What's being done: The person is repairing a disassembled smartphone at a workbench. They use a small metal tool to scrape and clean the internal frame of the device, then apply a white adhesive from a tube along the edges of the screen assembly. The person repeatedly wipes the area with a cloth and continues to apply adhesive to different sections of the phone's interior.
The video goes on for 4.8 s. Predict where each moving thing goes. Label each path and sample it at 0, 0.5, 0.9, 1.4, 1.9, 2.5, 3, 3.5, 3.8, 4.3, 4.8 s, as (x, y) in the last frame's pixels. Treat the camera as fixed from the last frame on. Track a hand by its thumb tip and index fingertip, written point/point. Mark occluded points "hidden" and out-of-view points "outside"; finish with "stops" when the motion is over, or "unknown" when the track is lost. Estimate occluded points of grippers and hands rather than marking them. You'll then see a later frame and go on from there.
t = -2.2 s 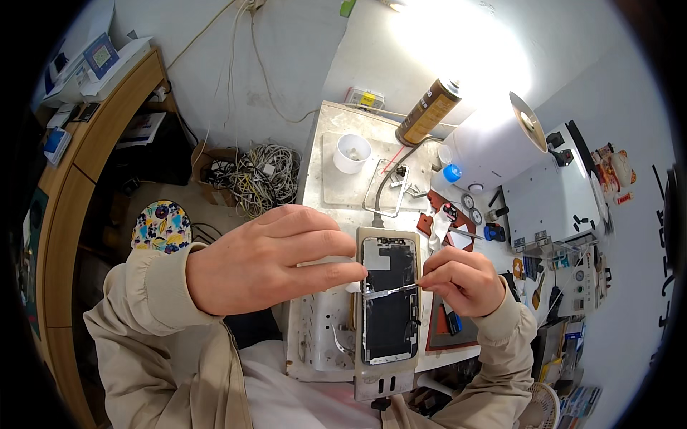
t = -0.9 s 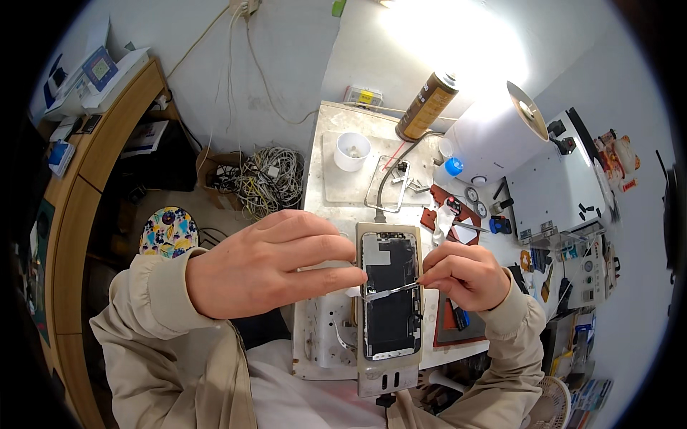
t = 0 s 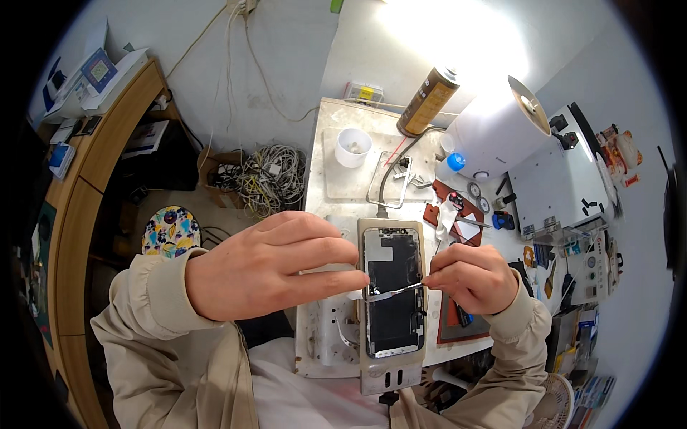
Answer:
thin metal scraper blade tool: (412, 286) (411, 287) (410, 288) (412, 294) (411, 294) (411, 293) (411, 296) (409, 298) (409, 297) (412, 297) (415, 309)
white needle-tip squeeze bottle: (353, 294) (353, 296) (349, 284) (350, 293) (352, 303) (354, 302) (353, 302) (354, 311) stops
left hand: (316, 288)/(362, 277) (318, 291)/(362, 280) (319, 302)/(364, 270) (320, 305)/(360, 278) (321, 307)/(360, 290) (320, 299)/(359, 287) (317, 299)/(359, 285) (319, 305)/(363, 295) (320, 305)/(364, 296) (317, 306)/(361, 295) (316, 311)/(355, 296)
right hand: (434, 285)/(433, 281) (431, 286)/(430, 281) (430, 286)/(430, 281) (435, 291)/(435, 287) (430, 293)/(430, 288) (429, 292)/(430, 287) (433, 294)/(432, 290) (429, 295)/(429, 290) (429, 294)/(429, 289) (440, 294)/(434, 291) (446, 312)/(440, 304)

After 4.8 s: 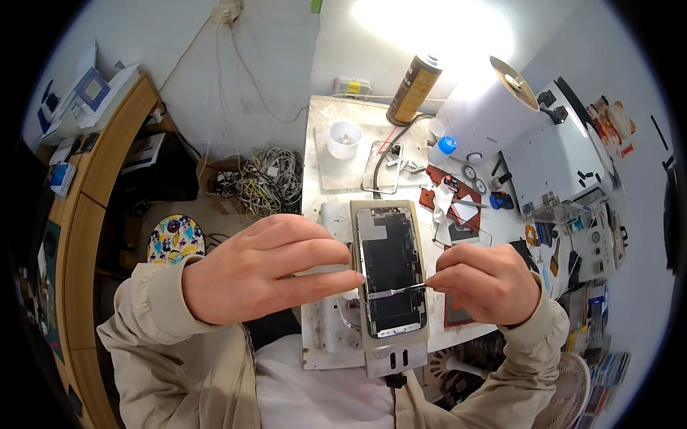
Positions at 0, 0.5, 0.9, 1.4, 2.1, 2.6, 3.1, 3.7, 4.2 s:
thin metal scraper blade tool: (414, 287) (414, 295) stops
right hand: (447, 289)/(439, 281) (442, 299)/(437, 293) (449, 303)/(438, 297) (444, 303)/(435, 295) (434, 305)/(434, 298) (441, 304)/(438, 297) (446, 301)/(436, 296) (434, 300)/(432, 295) (443, 301)/(432, 299)

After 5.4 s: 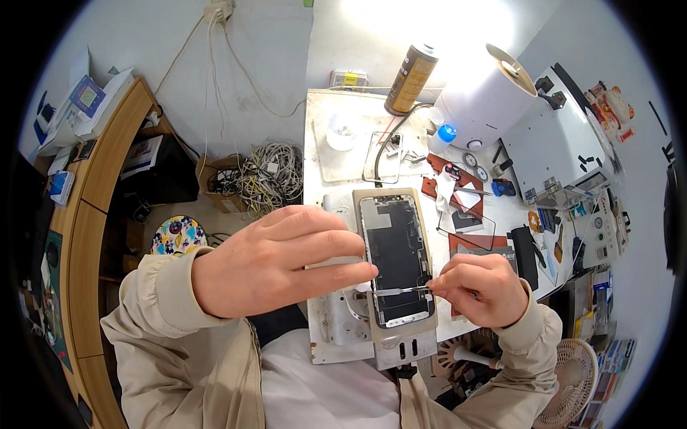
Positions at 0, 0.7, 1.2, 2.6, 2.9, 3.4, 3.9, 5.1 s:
thin metal scraper blade tool: (419, 289) (419, 288) (419, 288) (421, 294) (421, 295) (420, 295) (421, 296) (484, 239)
white needle-tip squeeze bottle: (362, 286) (362, 286) (362, 287) hidden (365, 297) (364, 298) (365, 298) (300, 152)
right hand: (437, 292)/(439, 290) (445, 288)/(437, 285) (438, 292)/(435, 288) (443, 294)/(439, 293) (449, 293)/(439, 292) (447, 294)/(436, 292) (444, 292)/(442, 295) (489, 254)/(488, 245)

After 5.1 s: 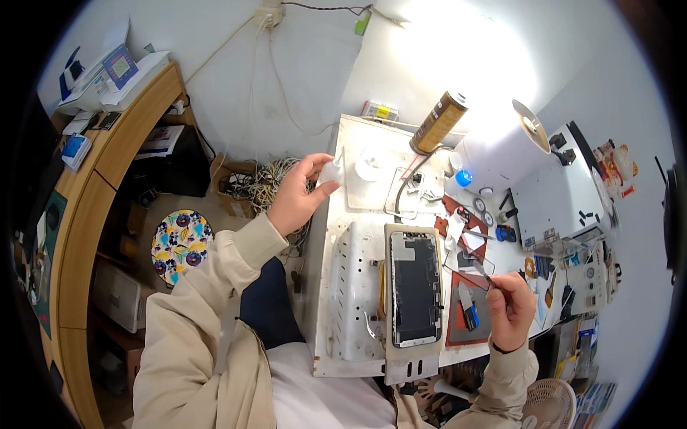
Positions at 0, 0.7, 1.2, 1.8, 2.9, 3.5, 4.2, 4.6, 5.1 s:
thin metal scraper blade tool: (486, 277) (456, 270) (455, 283) (454, 295) (498, 272) (418, 309) (406, 313) stops
white needle-tip squeeze bottle: (330, 176) (367, 186) (366, 192) (366, 192) (366, 192) (366, 192) (312, 204) (274, 241) (308, 283)
beige rotating holder plate with clamp lever: (413, 302) (413, 302) (413, 302) (413, 302) (416, 287) stops
left hand: (337, 186)/(330, 158) (366, 207)/(368, 172) (359, 204)/(353, 163) (354, 336)/(369, 314) (340, 343)/(337, 335) (366, 207)/(364, 170) (319, 222)/(321, 181) (282, 260)/(277, 221) (302, 298)/(322, 266)
right hand: (489, 291)/(489, 282) (458, 281)/(459, 272) (433, 303)/(438, 295) (448, 296)/(454, 296) (487, 285)/(482, 285) (451, 319)/(423, 301) (435, 326)/(406, 307) stops

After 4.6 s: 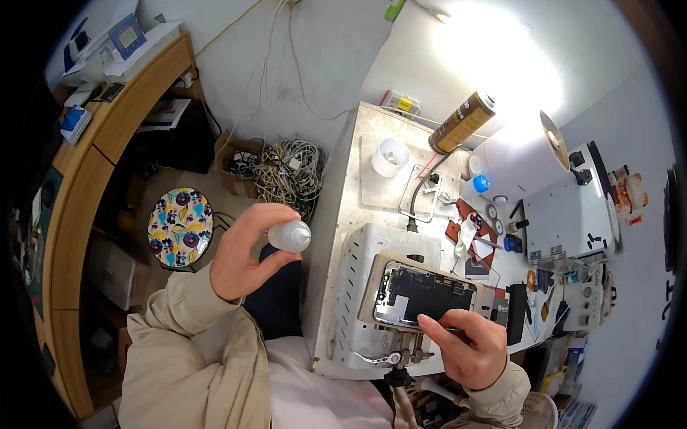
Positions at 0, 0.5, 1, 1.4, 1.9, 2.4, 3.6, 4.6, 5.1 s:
thin metal scraper blade tool: (421, 326) (420, 324) (413, 326) (412, 326) (409, 325) (409, 324) (407, 325) stops
white needle-tip squeeze bottle: (288, 236) (322, 286) (331, 281) (339, 278) (342, 277) (338, 267) stops
left hand: (293, 256)/(293, 215) (313, 300)/(341, 272) (314, 288)/(354, 270) (317, 284)/(359, 276) (320, 282)/(368, 273) (314, 266)/(358, 263) (314, 268)/(360, 267) (313, 263)/(358, 261) (312, 263)/(357, 262)
right hand: (446, 339)/(420, 319) (448, 337)/(423, 317) (440, 346)/(420, 323) (435, 346)/(418, 323) (436, 346)/(419, 321) (433, 347)/(417, 320) (431, 350)/(416, 322) (428, 350)/(416, 324) (423, 351)/(414, 325)

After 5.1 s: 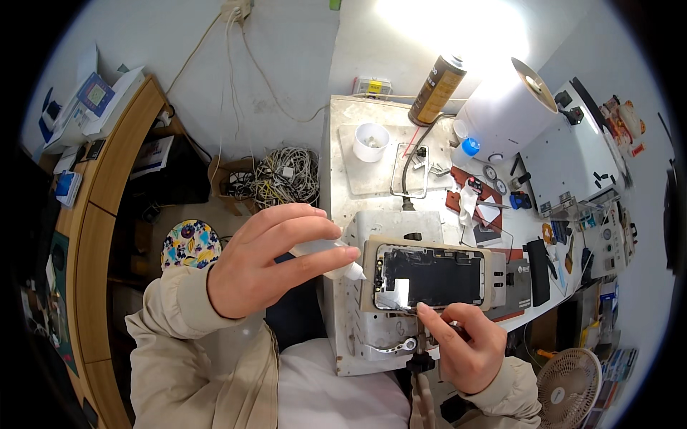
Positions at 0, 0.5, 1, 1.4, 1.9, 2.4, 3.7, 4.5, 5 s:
white needle-tip squeeze bottle: (330, 260) (329, 261) (330, 260) (330, 260) (331, 258) (331, 256) (324, 245) (325, 245) hidden

